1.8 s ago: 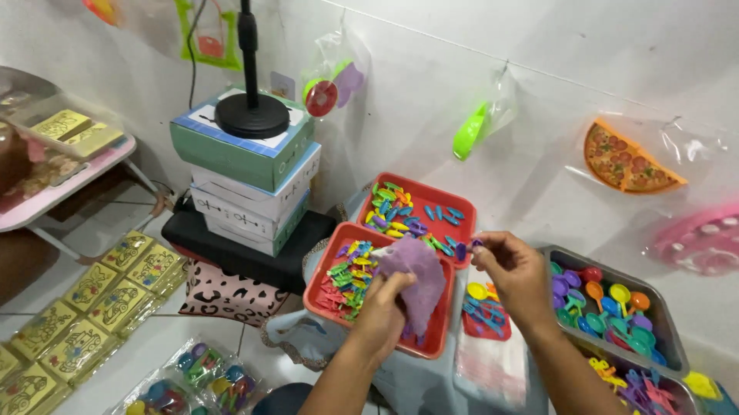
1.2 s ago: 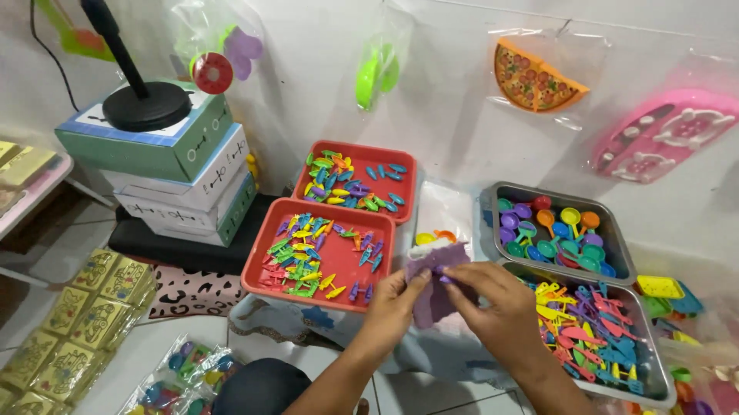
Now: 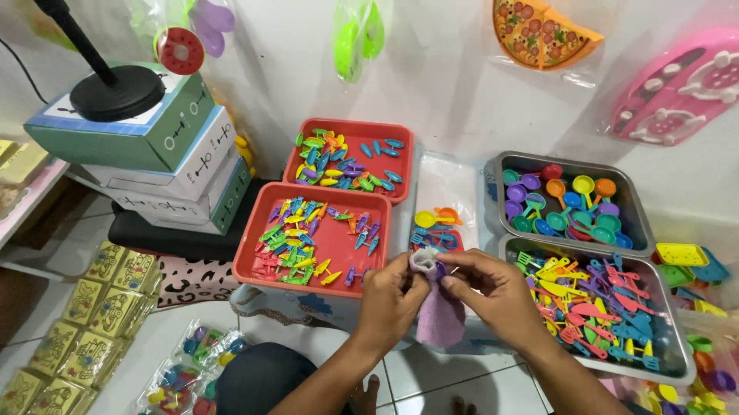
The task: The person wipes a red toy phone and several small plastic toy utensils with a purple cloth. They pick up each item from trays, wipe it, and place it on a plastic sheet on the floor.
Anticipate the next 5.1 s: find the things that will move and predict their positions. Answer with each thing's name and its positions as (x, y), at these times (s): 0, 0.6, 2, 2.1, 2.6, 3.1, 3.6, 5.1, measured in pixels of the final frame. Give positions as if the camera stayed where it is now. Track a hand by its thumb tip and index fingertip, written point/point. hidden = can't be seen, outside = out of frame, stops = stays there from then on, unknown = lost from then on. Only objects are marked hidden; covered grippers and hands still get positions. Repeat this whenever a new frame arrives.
purple cloth: (436, 302) (439, 290) (428, 284) (429, 282) (432, 287) (436, 290) (429, 283) (305, 216)
small purple plastic toy: (440, 271) (455, 261) (443, 254) (448, 259) (444, 260) (450, 258) (449, 256) (464, 241)
left hand: (425, 279)/(430, 273) (439, 287)/(442, 260) (431, 275)/(439, 259) (430, 276)/(437, 262) (425, 276)/(424, 280) (436, 282)/(440, 265) (422, 265)/(431, 267) (264, 195)/(279, 187)
right hand: (448, 285)/(436, 263) (456, 277)/(448, 253) (445, 279)/(439, 271) (444, 282)/(436, 271) (453, 281)/(442, 257) (462, 274)/(450, 258) (467, 268)/(458, 253) (470, 230)/(471, 221)

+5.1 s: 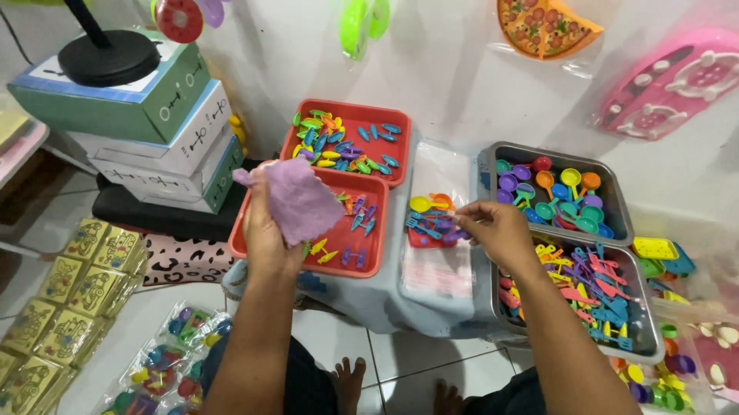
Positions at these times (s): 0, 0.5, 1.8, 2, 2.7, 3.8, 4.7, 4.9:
purple cloth: (298, 199) (218, 184) (213, 187) (212, 188) (225, 186) (402, 248) (466, 282) (460, 289)
small purple plastic toy: (455, 229) hidden (439, 213) stops
left hand: (258, 175)/(271, 169) (179, 181)/(192, 174) (178, 182)/(195, 173) (180, 181)/(196, 173) (196, 175)/(211, 175) (388, 230)/(402, 223) (460, 278)/(462, 259) (461, 278)/(464, 270)
right hand: (461, 219)/(461, 211) (399, 228)/(401, 218) (308, 230)/(302, 213) (313, 222)/(302, 182) (306, 243)/(306, 226) (426, 234)/(421, 226) (486, 286)/(475, 256) (485, 284)/(471, 261)

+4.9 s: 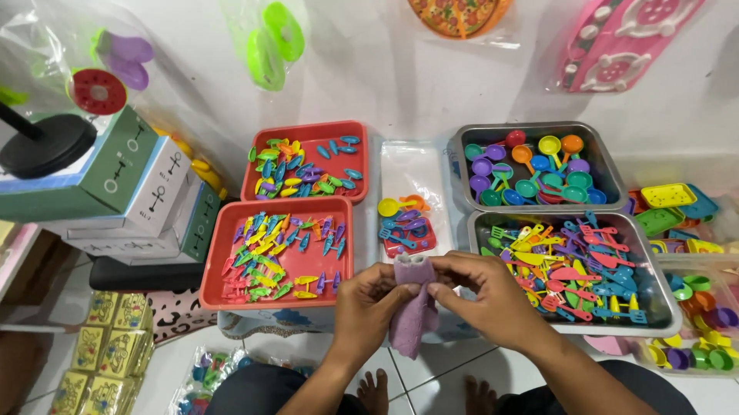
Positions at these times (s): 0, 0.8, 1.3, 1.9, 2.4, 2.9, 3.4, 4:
purple cloth: (412, 302) (417, 307) (432, 333) (433, 339) (430, 330) (439, 363) (441, 311) (412, 296)
small green plastic toy: hidden hidden hidden hidden hidden (456, 259) (386, 220) (386, 220)
left hand: (414, 289)/(415, 280) (405, 301)/(417, 278) (419, 323)/(422, 325) (417, 327)/(416, 324) (419, 325)/(414, 317) (423, 361)/(434, 350) (406, 300)/(420, 293) (397, 285)/(409, 286)
right hand: (434, 294)/(418, 271) (436, 289)/(429, 268) (439, 313)/(429, 309) (442, 311)/(443, 297) (446, 315)/(435, 300) (453, 255)/(444, 241) (447, 241)/(433, 226) (427, 290)/(426, 280)

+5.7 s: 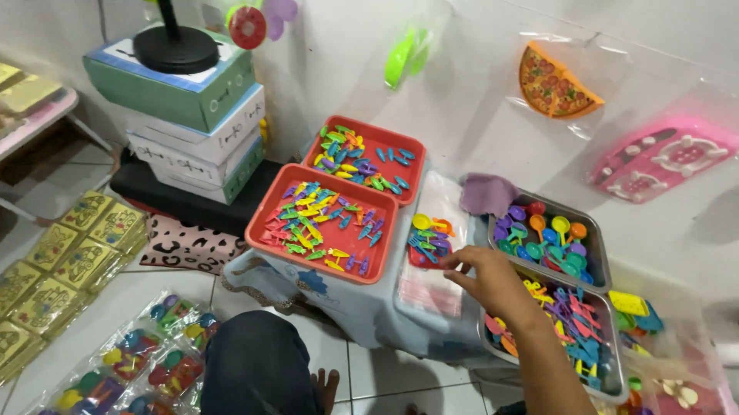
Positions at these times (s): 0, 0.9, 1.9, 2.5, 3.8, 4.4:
clear plastic bag: (433, 254) (438, 258) (444, 256) (421, 250) (439, 295) (433, 297)
right hand: (450, 278)/(443, 267) (444, 295)/(443, 284) (441, 270)/(439, 256) (437, 266)/(435, 256) (452, 280)/(467, 243) (453, 274)/(465, 250)

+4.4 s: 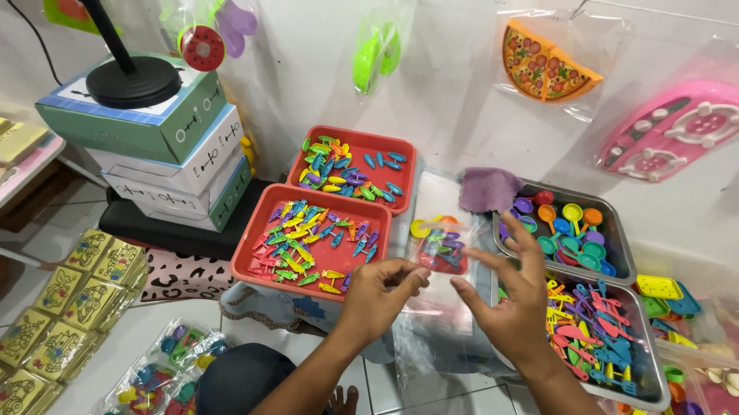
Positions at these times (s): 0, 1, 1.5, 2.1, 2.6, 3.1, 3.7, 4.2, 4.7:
clear plastic bag: (432, 309) (431, 256) (408, 401) (424, 273) (428, 286) (429, 304) (427, 331) (428, 335) (434, 333)
red toy phone with blue rings: (442, 257) (442, 257) (448, 256) (464, 269) (473, 263) (458, 272) (474, 252) (462, 267) (461, 261)
left hand: (425, 277)/(428, 275) (399, 249)/(413, 248) (414, 372)/(427, 392) (402, 259)/(415, 254) (386, 244)/(404, 243) (421, 274)/(426, 256) (440, 310)/(444, 276) (442, 315)/(449, 283) (442, 312)/(451, 283)
right hand: (452, 284)/(463, 258) (469, 263)/(470, 244) (459, 276)/(468, 224) (468, 291)/(480, 236) (482, 297)/(501, 219) (470, 287)/(467, 259) (485, 275)/(493, 246) (478, 282)/(483, 243) (472, 279)/(481, 244)

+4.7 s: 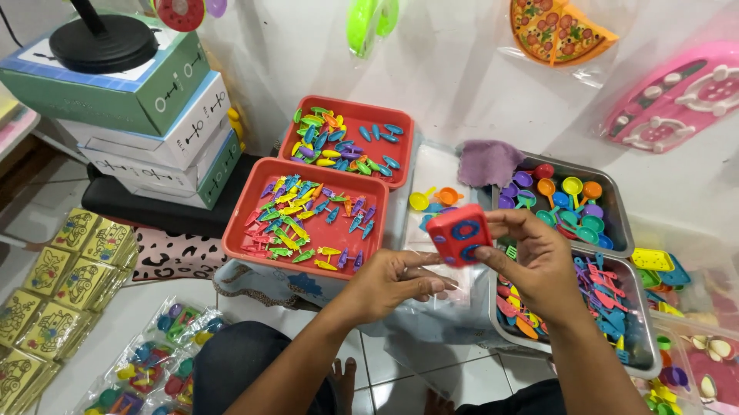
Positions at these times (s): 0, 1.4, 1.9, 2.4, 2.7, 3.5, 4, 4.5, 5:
clear plastic bag: (432, 309) (430, 313) (434, 302) (434, 305) (431, 307) (440, 308) (441, 306) (448, 306) (449, 306)
red toy phone with blue rings: (461, 235) (454, 253) (462, 249) (464, 248) (462, 248) (463, 255) (460, 257) (465, 271) (456, 285)
left hand: (440, 288)/(449, 258) (436, 281)/(444, 264) (432, 270)/(449, 259) (429, 259)/(446, 266) (424, 251)/(442, 264) (441, 280)/(454, 262) (437, 269)/(451, 253) (444, 271)/(459, 252) (444, 270)/(464, 241)
right hand: (471, 254)/(481, 217) (467, 259)/(464, 224) (476, 256)/(474, 222) (476, 255)/(474, 226) (475, 258)/(473, 228) (474, 257)/(472, 231) (471, 260)/(470, 237) (458, 287)/(456, 253) (460, 284)/(467, 235)

